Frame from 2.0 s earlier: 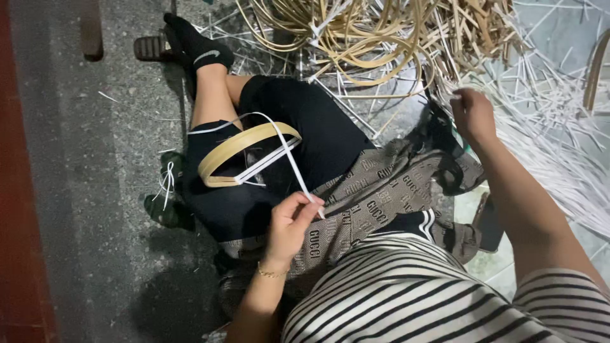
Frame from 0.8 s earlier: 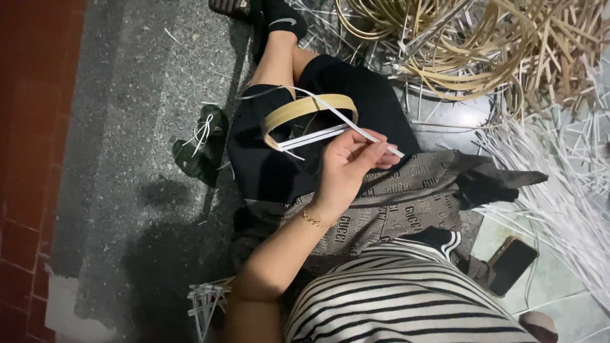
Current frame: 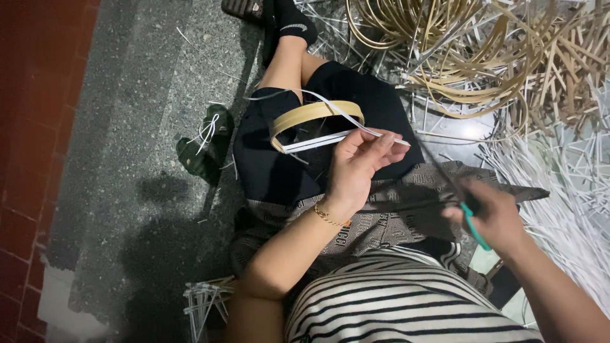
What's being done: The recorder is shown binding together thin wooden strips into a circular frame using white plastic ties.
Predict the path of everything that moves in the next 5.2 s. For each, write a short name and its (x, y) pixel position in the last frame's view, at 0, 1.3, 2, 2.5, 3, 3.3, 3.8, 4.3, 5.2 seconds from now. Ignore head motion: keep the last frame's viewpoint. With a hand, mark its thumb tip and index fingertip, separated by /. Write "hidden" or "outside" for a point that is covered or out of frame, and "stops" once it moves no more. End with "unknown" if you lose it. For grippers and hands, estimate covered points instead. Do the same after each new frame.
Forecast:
bent wooden frame with white crossbars: (315, 113) (315, 113) (331, 129) (322, 135) (321, 135) (336, 134) (319, 138) (324, 135) (323, 164)
white plastic binding strip: (334, 107) (272, 84) (434, 105) (339, 118) (334, 113) (302, 63) (274, 94) (338, 193) (346, 75)
green-handled scissors: (459, 202) (420, 192) stops
left hand: (385, 138)/(389, 139) (15, 164)/(22, 146) (301, 142)/(289, 116) (305, 149)/(299, 127) (304, 146)/(303, 123) (310, 147)/(311, 133) (296, 149)/(298, 132) (300, 150)/(302, 130) (305, 180)/(305, 160)

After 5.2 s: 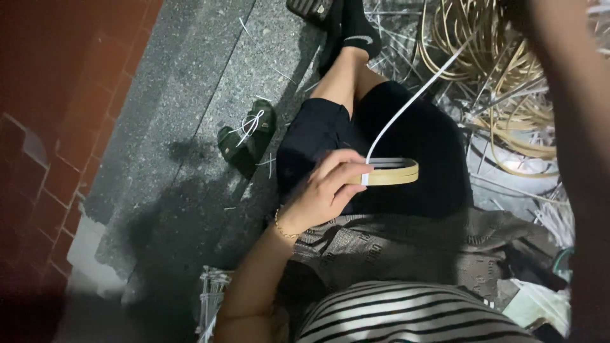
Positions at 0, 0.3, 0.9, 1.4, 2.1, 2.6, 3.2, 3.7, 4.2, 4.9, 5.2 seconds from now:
bent wooden frame with white crossbars: (376, 176) (365, 165) (375, 172) (373, 175) (380, 172) (368, 171) (377, 174) (372, 171) (365, 167) (371, 173) (371, 171)
white plastic binding strip: (419, 93) (410, 98) (380, 158) (402, 117) (391, 132) (342, 91) (373, 109) (370, 94) (356, 123) (274, 172) (313, 140)
left hand: (364, 187)/(369, 168) (362, 175)/(368, 157) (365, 184)/(367, 167) (368, 186)/(372, 166) (375, 186)/(375, 166) (368, 179)/(371, 163) (371, 187)/(374, 166) (369, 181)/(377, 162) (365, 176)/(371, 160) (365, 184)/(355, 160) (363, 179)/(364, 162)
right hand: (474, 27)/(469, 43) (385, 184)/(366, 183) (386, 156)/(401, 152) (449, 36)/(457, 48) (377, 133)/(385, 138) (401, 189)/(396, 188) (376, 129)/(381, 134) (398, 142)/(404, 155) (386, 190)/(367, 190) (328, 142)/(342, 145) (346, 108)/(352, 100)

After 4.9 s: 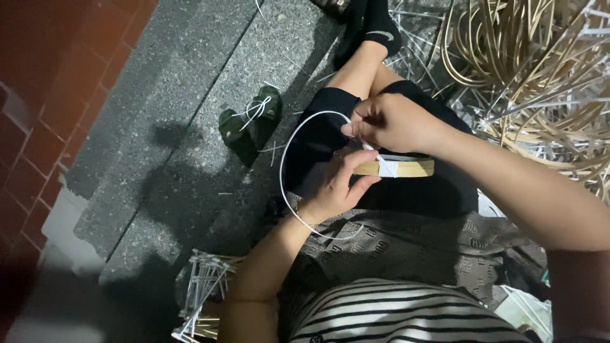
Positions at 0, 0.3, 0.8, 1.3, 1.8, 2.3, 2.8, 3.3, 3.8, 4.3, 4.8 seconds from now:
bent wooden frame with white crossbars: (386, 168) (387, 166) (387, 159) (386, 162) (396, 167) (389, 161) (380, 160) (397, 173) (392, 160) (389, 166) (388, 164)
white plastic binding strip: (286, 157) (326, 130) (395, 159) (394, 161) (476, 181) (430, 114) (394, 203) (537, 78) (506, 228) (484, 66) (476, 61)
left hand: (377, 179)/(371, 154) (375, 174)/(379, 156) (380, 166)/(388, 153) (376, 166)/(388, 156) (387, 180)/(391, 162) (388, 178)/(394, 159) (382, 169)/(388, 153) (399, 181)/(399, 164) (402, 171)/(393, 146) (407, 180)/(389, 154) (410, 175)/(388, 151)
right hand: (345, 132)/(358, 137) (365, 101)/(371, 94) (387, 186)/(372, 183) (385, 185)/(377, 182) (425, 149)/(425, 154) (446, 103)/(450, 105) (403, 189)/(392, 181) outside (448, 124)/(437, 114) (408, 150)/(403, 141) (406, 153)/(400, 145)

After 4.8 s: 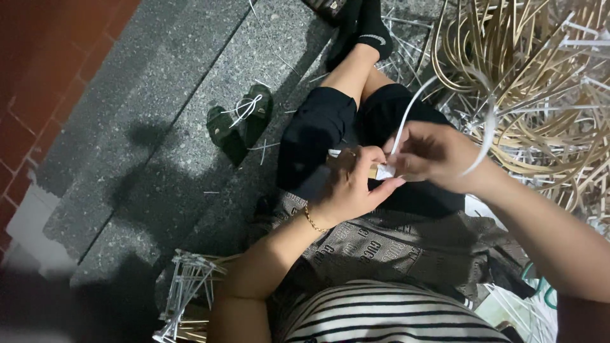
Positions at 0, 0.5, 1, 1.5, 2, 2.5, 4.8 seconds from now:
bent wooden frame with white crossbars: (379, 171) (377, 162) (379, 155) (377, 164) (381, 167) (382, 141) (369, 156)
white plastic binding strip: (467, 74) (389, 102) (399, 200) (383, 268) (409, 256) (520, 191) (443, 155)
left hand: (400, 182)/(380, 158) (386, 162)/(371, 137) (379, 158)/(366, 134) (382, 168)/(367, 144) (360, 173)/(356, 163) (409, 167)/(415, 153) (357, 150)/(355, 144)
right hand: (396, 160)/(391, 152) (413, 158)/(415, 149) (402, 194)/(394, 181) (391, 190)/(379, 182) (400, 204)/(401, 201) (460, 145)/(464, 142) (453, 193)/(449, 183)

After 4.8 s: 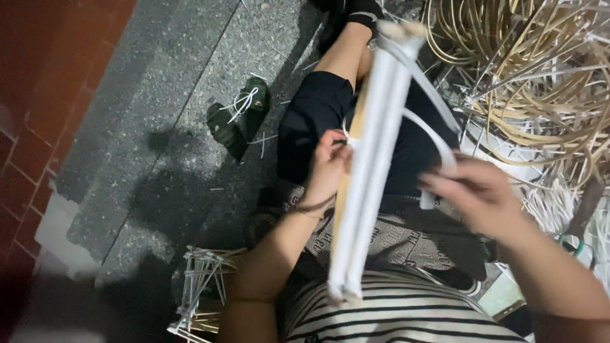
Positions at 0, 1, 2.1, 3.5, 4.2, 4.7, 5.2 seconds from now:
bent wooden frame with white crossbars: (364, 152) (390, 184) (388, 190) (387, 176) (378, 161) (381, 169) (383, 175)
white plastic binding strip: (440, 148) (383, 198) (430, 189) (420, 120) (404, 118) (393, 138) (400, 137)
left hand: (351, 148)/(349, 141) (366, 163)/(365, 151) (374, 162)/(372, 152) (369, 152)/(367, 146) (361, 155)/(359, 151) (365, 155)/(363, 147) (369, 154)/(366, 146)
right hand: (452, 187)/(447, 177) (379, 184)/(376, 174) (386, 172)/(380, 162) (431, 148)/(422, 137) (472, 114)/(458, 118) (384, 162)/(383, 152) (390, 152)/(387, 143)

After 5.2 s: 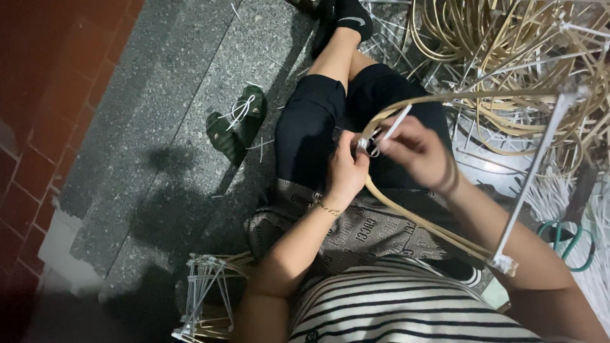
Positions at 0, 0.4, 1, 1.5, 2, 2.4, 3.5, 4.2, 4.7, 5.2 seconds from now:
bent wooden frame with white crossbars: (379, 167) (383, 162) (382, 163) (366, 149) (385, 159) (374, 170) (385, 148) (385, 158) (415, 159) (420, 146)
white plastic binding strip: (393, 128) (400, 124) (378, 146) (386, 165) (375, 156) (371, 154) (426, 168) (445, 145) (451, 156) (424, 155)
green-handled scissors: (570, 229) (570, 229) (570, 229) (570, 229) (570, 229) (570, 229) (570, 229) (593, 245) (491, 238) (526, 241)
left hand: (364, 147)/(360, 139) (369, 149)/(367, 144) (367, 154)/(367, 149) (365, 156)/(364, 151) (368, 159)/(368, 152) (372, 157)/(368, 152) (394, 164)/(397, 167) (403, 145)/(413, 134) (427, 152)/(435, 158) (428, 146)/(429, 140)
right hand: (384, 144)/(380, 135) (387, 150)/(387, 141) (410, 162)/(408, 148) (382, 149)/(382, 130) (398, 156)/(402, 146) (396, 162)/(396, 163) (495, 193)/(503, 190) (571, 268)/(599, 259) (476, 253)/(486, 220) (503, 233)/(523, 224)

